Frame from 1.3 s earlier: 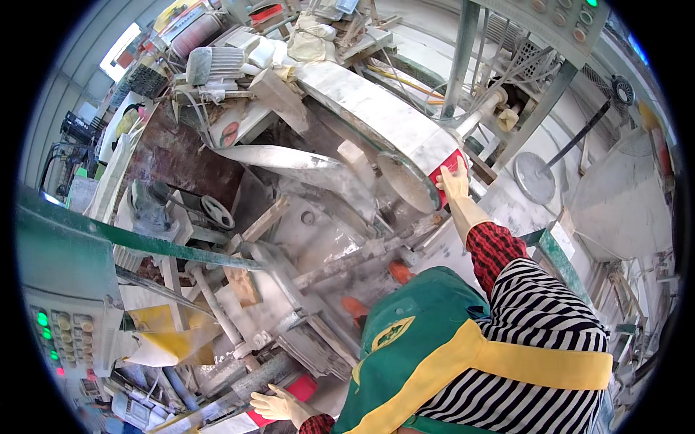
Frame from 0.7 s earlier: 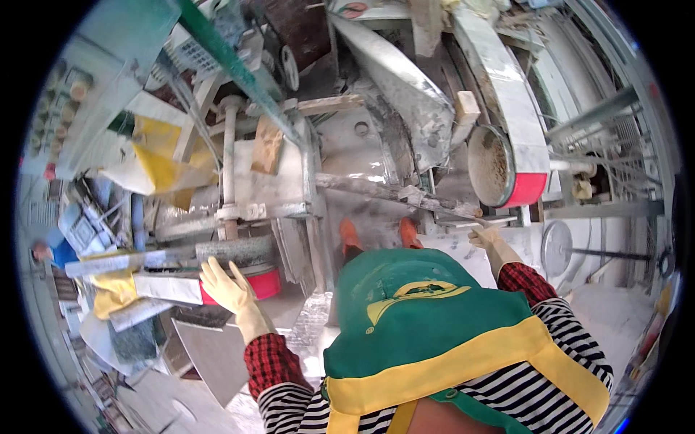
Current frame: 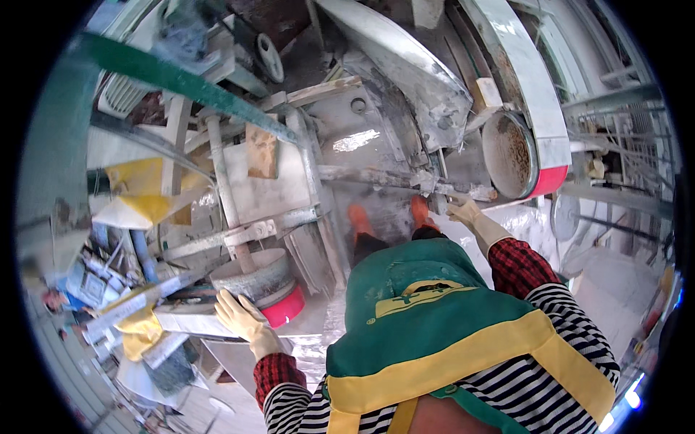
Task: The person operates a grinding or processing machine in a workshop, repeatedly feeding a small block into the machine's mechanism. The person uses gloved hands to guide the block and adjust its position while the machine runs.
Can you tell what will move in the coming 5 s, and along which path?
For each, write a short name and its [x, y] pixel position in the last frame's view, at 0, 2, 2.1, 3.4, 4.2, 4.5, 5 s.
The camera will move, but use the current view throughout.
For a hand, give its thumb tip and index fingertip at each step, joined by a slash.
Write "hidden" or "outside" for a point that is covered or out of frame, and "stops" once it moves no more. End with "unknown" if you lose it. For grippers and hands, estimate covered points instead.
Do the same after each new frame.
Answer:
small white stone block: hidden [228, 332] [228, 331] [499, 133] [549, 144] [547, 136] [555, 135]
left hand: [241, 296]/[223, 291] [265, 288]/[256, 268] [280, 280]/[265, 264] [281, 300]/[269, 292] [271, 294]/[254, 286] [275, 293]/[258, 286] [281, 290]/[265, 281]
right hand: [446, 207]/[445, 194] [256, 331]/[227, 313] [257, 331]/[228, 314] [497, 147]/[506, 134] [537, 148]/[546, 151] [536, 142]/[550, 149] [464, 110]/[470, 94]

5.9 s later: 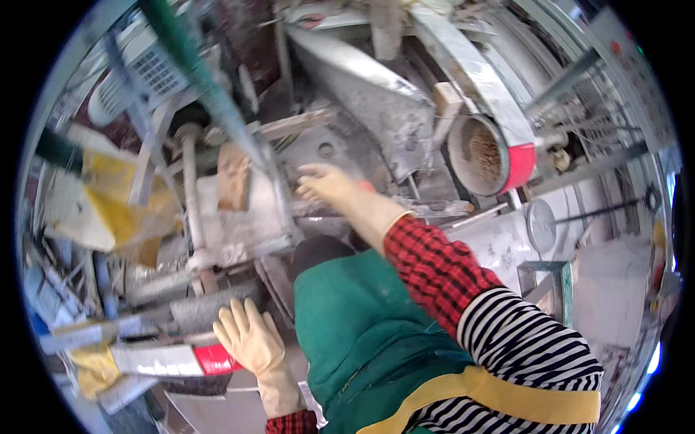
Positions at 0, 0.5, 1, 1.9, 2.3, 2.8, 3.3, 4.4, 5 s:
left hand: [267, 316]/[248, 303] [254, 318]/[236, 300] [255, 314]/[241, 295] [264, 305]/[248, 288] [302, 301]/[278, 286] [303, 302]/[282, 285] [301, 304]/[284, 287] [293, 308]/[285, 295] [249, 295]/[240, 277]
right hand: [301, 179]/[299, 169] [273, 191]/[272, 180] [272, 201]/[266, 191] [206, 372]/[172, 350] [175, 366]/[151, 345] [180, 363]/[157, 344] [210, 365]/[180, 346] [535, 313]/[551, 307] [526, 308]/[542, 312]

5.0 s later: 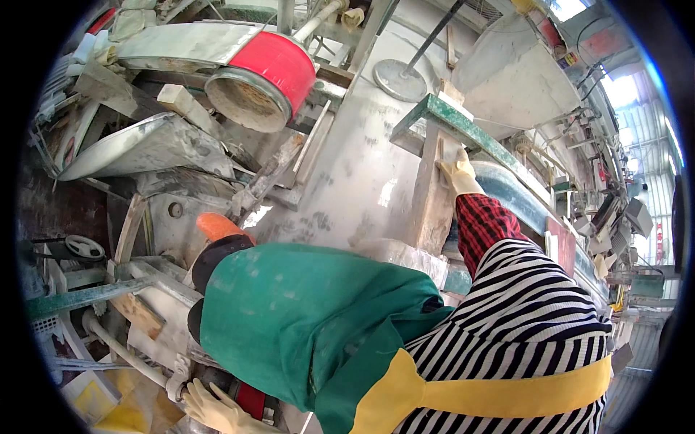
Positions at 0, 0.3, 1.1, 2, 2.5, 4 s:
left hand: [210, 387]/[194, 382] [212, 389]/[197, 385] [202, 392]/[186, 391] [204, 402]/[182, 401] [207, 396]/[185, 396] [213, 382]/[194, 383]
right hand: [436, 163]/[457, 150] [432, 162]/[451, 151] [476, 165]/[465, 153] [255, 165]/[244, 154] [186, 301]/[176, 295] [192, 297]/[192, 293]

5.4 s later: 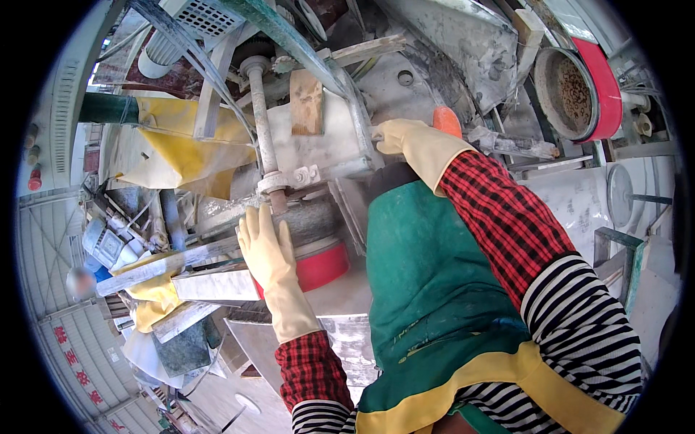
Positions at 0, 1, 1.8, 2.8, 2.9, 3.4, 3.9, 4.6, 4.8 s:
small white stone block: hidden hidden hidden [273, 279] [273, 279] [273, 279] [273, 279] [248, 283] [262, 288]
left hand: [281, 223]/[264, 205] [295, 221]/[276, 200] [306, 219]/[287, 202] [323, 215]/[306, 199] [325, 216]/[307, 199] unknown
right hand: [382, 146]/[379, 138] [382, 146]/[379, 138] [384, 146]/[376, 139] [381, 146]/[374, 138] [382, 145]/[374, 138] [381, 149]/[376, 138] [382, 148]/[378, 138] [278, 288]/[265, 252] [278, 289]/[256, 255]

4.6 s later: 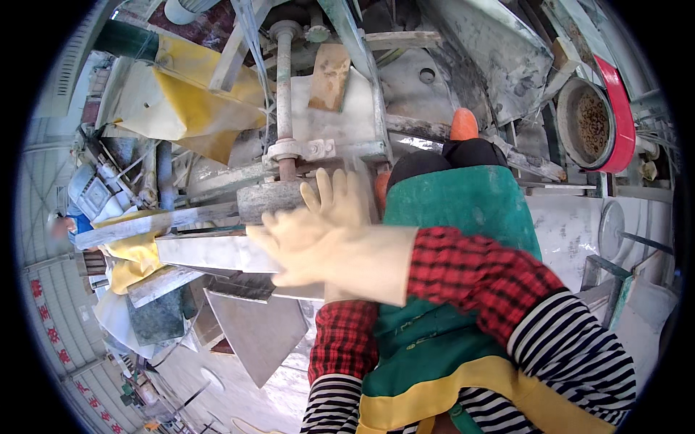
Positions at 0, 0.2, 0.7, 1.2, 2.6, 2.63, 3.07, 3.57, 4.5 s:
small white stone block: [258, 254] [267, 262] [545, 63] [604, 88] [616, 81] stops
small white stone block: hidden hidden hidden hidden [240, 248] [242, 243] [474, 33] [608, 98] [596, 69]
left hand: [359, 194]/[352, 174] [378, 214]/[370, 193] [318, 220]/[308, 201] [312, 216]/[294, 198] [354, 213]/[336, 191] [352, 215]/[334, 193] [347, 221]/[334, 203] [257, 213]/[242, 201] [270, 217]/[253, 206]
right hand: [280, 266]/[269, 225] [275, 268]/[256, 228] [543, 58]/[546, 57] [598, 95]/[603, 97] [268, 268]/[233, 241] [267, 262]/[232, 233] [482, 46]/[485, 31] [608, 102]/[608, 101] [600, 76]/[600, 68]

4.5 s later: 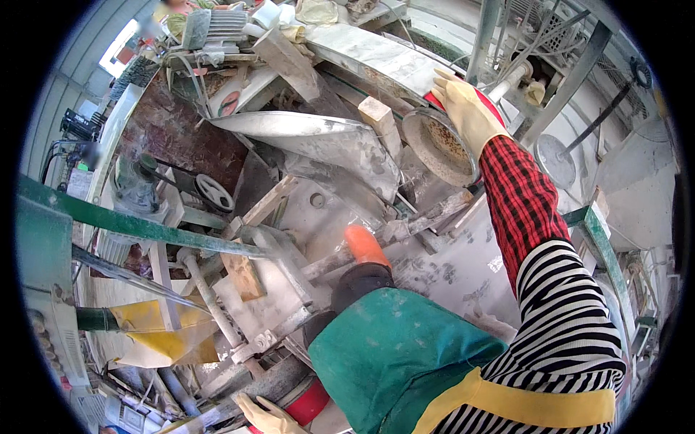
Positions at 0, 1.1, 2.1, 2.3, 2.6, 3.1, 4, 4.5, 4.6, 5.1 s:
small white stone block: hidden outside [454, 90] [453, 85] [445, 84] [437, 84] stops
left hand: [258, 397]/[243, 395] [286, 378]/[261, 371] [251, 399]/[240, 394] [250, 399]/[239, 394] [252, 399]/[240, 395] [260, 397]/[243, 392] [249, 394]/[235, 386] [243, 384]/[231, 377] stops
right hand: [434, 82]/[430, 73] outside [445, 101]/[452, 86] [443, 90]/[450, 82] [451, 80]/[457, 74] [343, 135]/[340, 120] [294, 236]/[296, 249] [298, 244]/[296, 238] [295, 247]/[294, 241] [295, 248]/[294, 243]

